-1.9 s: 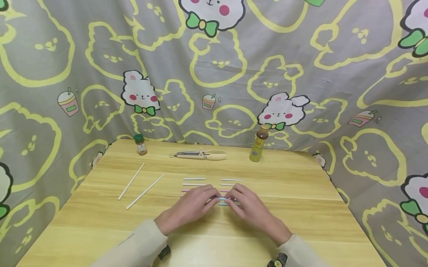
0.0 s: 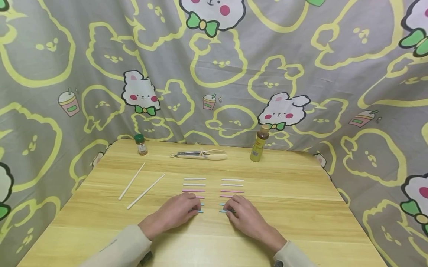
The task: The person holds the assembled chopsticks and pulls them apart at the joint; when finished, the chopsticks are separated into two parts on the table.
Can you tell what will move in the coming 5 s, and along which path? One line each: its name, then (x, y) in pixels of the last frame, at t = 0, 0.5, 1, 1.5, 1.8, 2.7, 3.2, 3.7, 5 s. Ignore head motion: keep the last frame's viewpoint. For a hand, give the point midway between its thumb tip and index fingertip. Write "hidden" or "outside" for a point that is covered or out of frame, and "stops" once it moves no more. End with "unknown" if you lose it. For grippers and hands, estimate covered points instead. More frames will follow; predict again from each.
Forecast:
white chopstick handle half: (136, 201) (136, 201) (144, 193) (144, 195) (158, 199) (201, 210) (204, 212) (183, 204) (196, 221)
white chopstick tip half: (156, 183) (156, 183) (157, 182) (161, 184) (175, 190) (214, 209) (216, 211) (245, 204) (227, 219)
left hand: (198, 214) (182, 200) (146, 196) (148, 196) (162, 200) (201, 212) (203, 213) (181, 207) (196, 223)
right hand: (226, 214) (226, 214) (226, 214) (226, 213) (225, 206) (211, 212) (217, 214) (243, 208) (226, 222)

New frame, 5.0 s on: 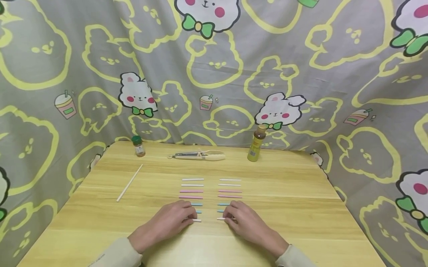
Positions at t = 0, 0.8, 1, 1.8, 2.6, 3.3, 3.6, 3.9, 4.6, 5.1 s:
white chopstick handle half: (124, 192) (124, 192) (124, 192) (127, 187) (192, 210) (202, 212) (201, 213) (201, 212) (178, 207) (188, 222)
white chopstick tip half: (136, 174) (136, 174) (136, 174) (140, 175) (211, 206) (216, 212) (216, 213) (216, 212) (244, 203) (230, 220)
left hand: (194, 223) (181, 206) (161, 191) (126, 188) (189, 212) (202, 216) (200, 217) (200, 214) (175, 210) (186, 226)
right hand: (224, 222) (225, 223) (225, 222) (225, 223) (216, 208) (217, 217) (217, 218) (218, 217) (243, 206) (232, 226)

